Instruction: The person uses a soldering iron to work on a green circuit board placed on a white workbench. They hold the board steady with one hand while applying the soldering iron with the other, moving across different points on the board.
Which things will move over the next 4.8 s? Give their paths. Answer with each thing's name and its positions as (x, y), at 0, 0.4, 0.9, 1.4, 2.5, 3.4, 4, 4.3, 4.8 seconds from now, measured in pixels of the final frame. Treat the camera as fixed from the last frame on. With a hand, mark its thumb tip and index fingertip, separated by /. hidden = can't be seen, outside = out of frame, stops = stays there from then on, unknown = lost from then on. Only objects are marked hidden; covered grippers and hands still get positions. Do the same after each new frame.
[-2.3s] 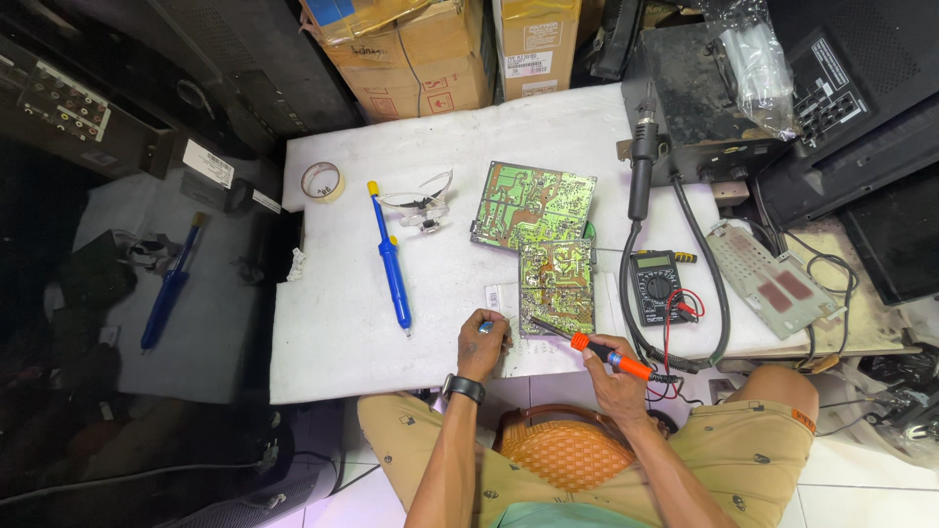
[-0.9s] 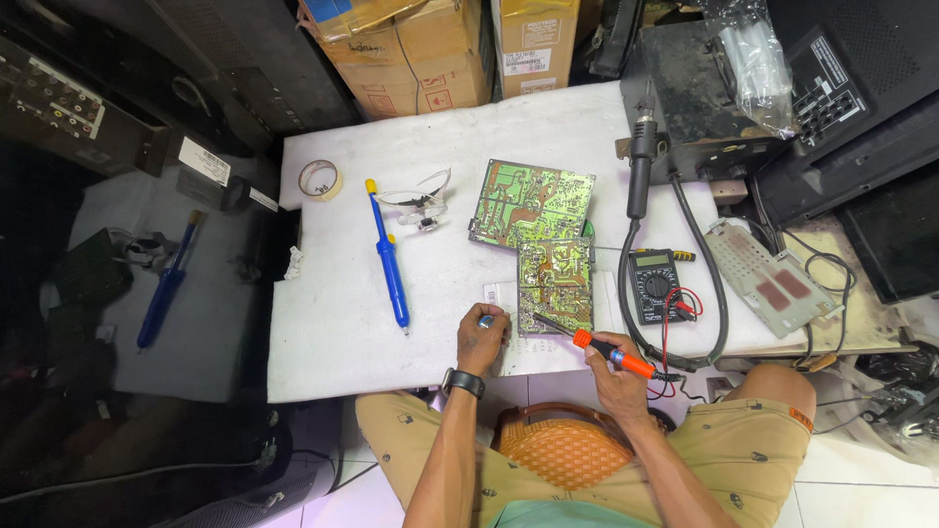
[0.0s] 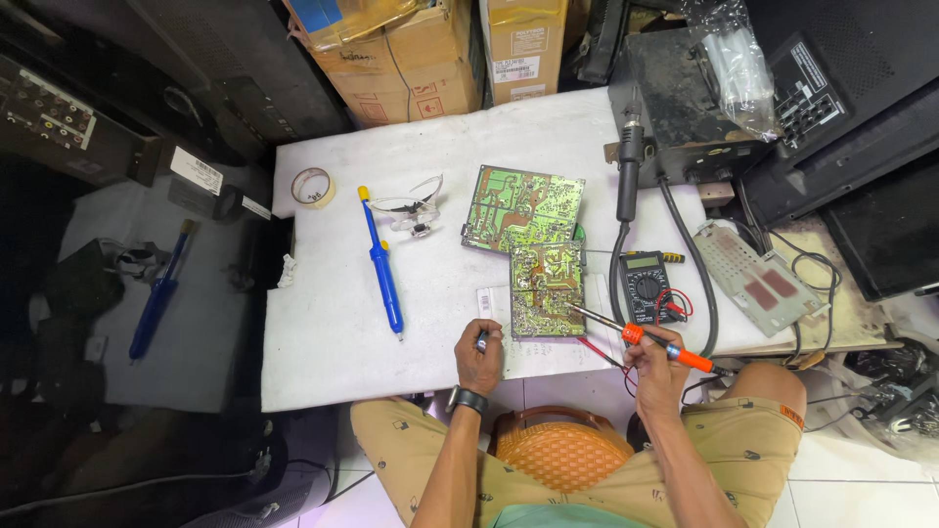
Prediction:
orange soldering iron: (646, 339) (642, 355) (627, 340) (588, 345) (618, 348) (626, 352) (643, 351) stops
small blue solder wire spool: (481, 340) (486, 342) (482, 342) (544, 365) (498, 323) (505, 329) (528, 339) stops
left hand: (495, 331)/(500, 330) (499, 335)/(499, 332) (498, 326)/(500, 332) (563, 351)/(569, 350) (511, 310)/(515, 312) (525, 314)/(521, 317) (547, 325)/(543, 328) stops
right hand: (645, 336)/(646, 328) (641, 357)/(645, 348) (614, 346)/(623, 325) (579, 361)/(574, 339) (611, 355)/(615, 331) (618, 353)/(622, 340) (641, 348)/(638, 338) (643, 348)/(639, 338) (635, 350)/(632, 339)

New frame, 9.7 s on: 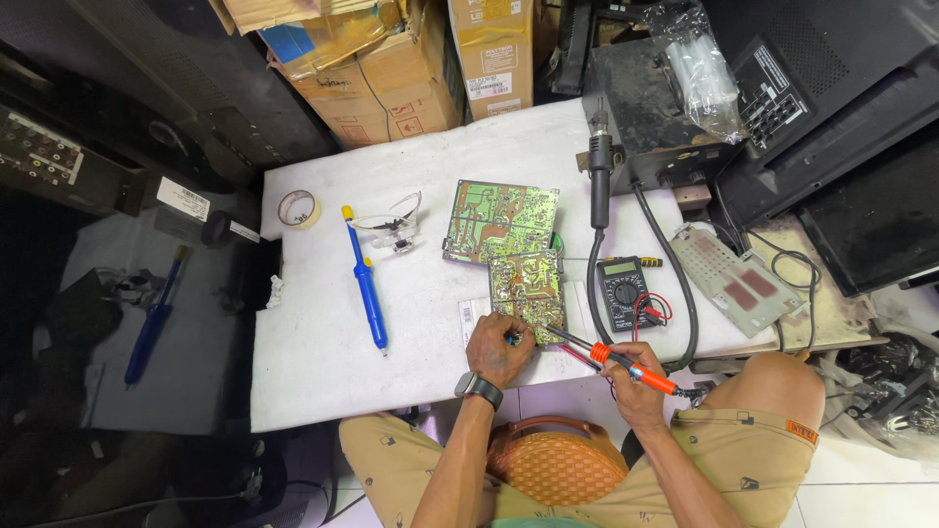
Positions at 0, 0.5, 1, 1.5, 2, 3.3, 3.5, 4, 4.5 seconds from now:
small blue solder wire spool: (512, 337) (515, 337) (494, 333) (458, 340) (461, 342) (514, 351) stops
left hand: (528, 334)/(521, 338) (529, 334)/(523, 338) (511, 326)/(509, 327) (470, 322)/(468, 330) (474, 330)/(472, 332) (530, 338)/(530, 333) stops
right hand: (608, 363)/(613, 350) (604, 364)/(612, 352) (606, 358)/(616, 348) (609, 356)/(617, 347) (612, 350)/(617, 346) (616, 343)/(615, 348) stops

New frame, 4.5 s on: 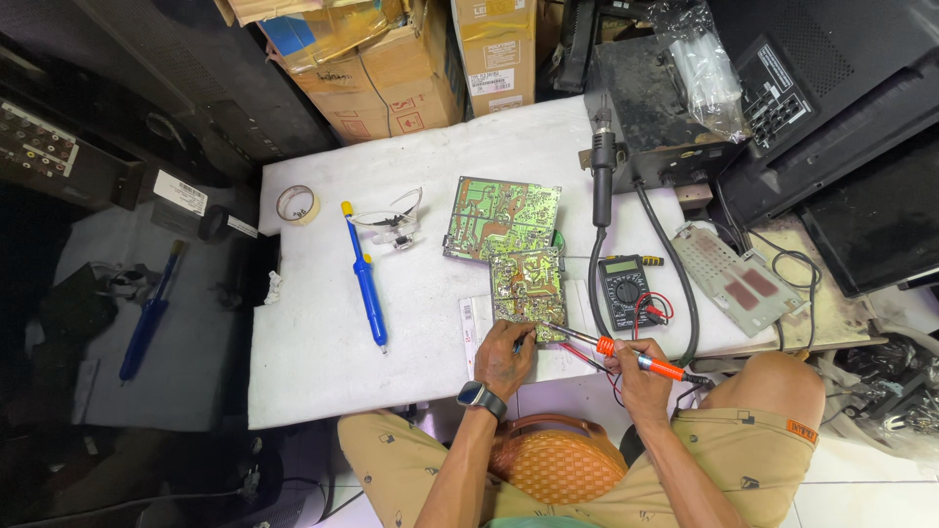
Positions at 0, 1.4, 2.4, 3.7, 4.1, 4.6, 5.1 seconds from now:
small blue solder wire spool: (518, 345) (461, 341) stops
left hand: (531, 335)/(532, 329) (472, 322)/(473, 322) stops

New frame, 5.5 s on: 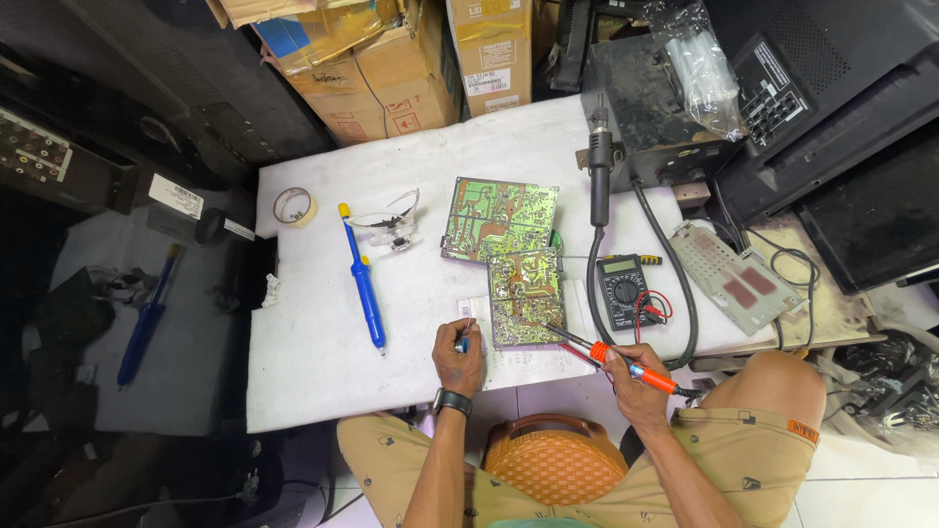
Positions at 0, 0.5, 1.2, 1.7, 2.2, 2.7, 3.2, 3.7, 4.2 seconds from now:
small blue solder wire spool: (461, 343) (461, 342) (462, 344) (461, 344) (498, 349) (516, 349) (517, 345) (506, 341) (471, 341)
left hand: (473, 326)/(473, 324) (473, 327)/(473, 325) (473, 326)/(473, 324) (472, 328)/(469, 323) (510, 335)/(513, 334) (526, 339)/(527, 334) (528, 337)/(529, 331) (519, 330)/(523, 323) (489, 325)/(482, 319)

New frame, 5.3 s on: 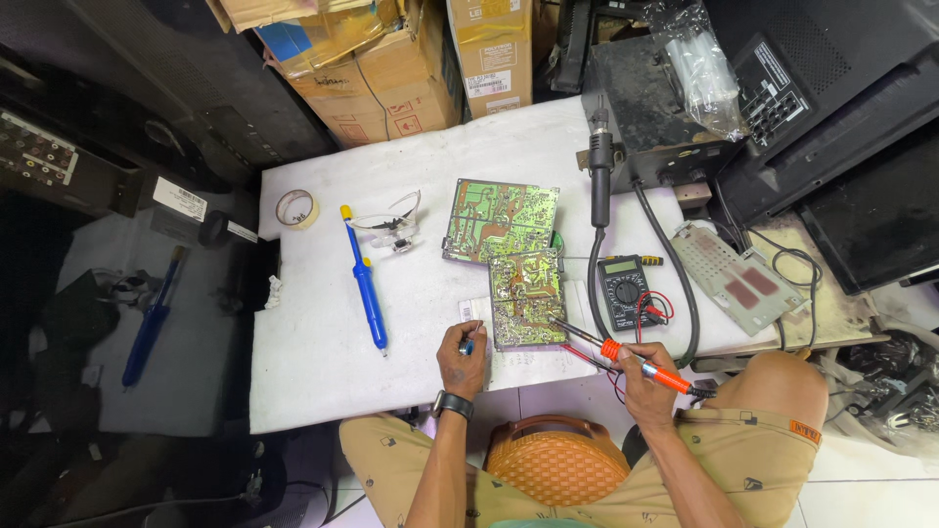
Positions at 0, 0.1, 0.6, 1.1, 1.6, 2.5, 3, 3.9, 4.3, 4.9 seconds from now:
orange soldering iron: (622, 356) (622, 357) (604, 377) (587, 383) (589, 388) (615, 344) (611, 341) (585, 359) (603, 350) (600, 352)
small blue solder wire spool: (467, 346) (466, 347) (467, 343) (472, 340) (474, 341) (489, 359) (500, 370) (541, 387) (484, 347) (485, 334)
left hand: (480, 329)/(479, 325) (481, 328)/(480, 324) (487, 330)/(485, 322) (492, 328)/(488, 319) (495, 338)/(490, 316) (515, 355)/(503, 334) (498, 348)/(507, 352) (564, 381)/(562, 384) (502, 340)/(498, 326) (504, 325)/(499, 312)
right hand: (623, 348)/(626, 349) (623, 347)/(626, 349) (600, 370)/(600, 375) (580, 378)/(588, 390) (586, 382)/(590, 393) (624, 339)/(617, 336) (621, 338)/(612, 331) (582, 370)/(575, 362) (590, 366)/(592, 349) (589, 367)/(590, 352)

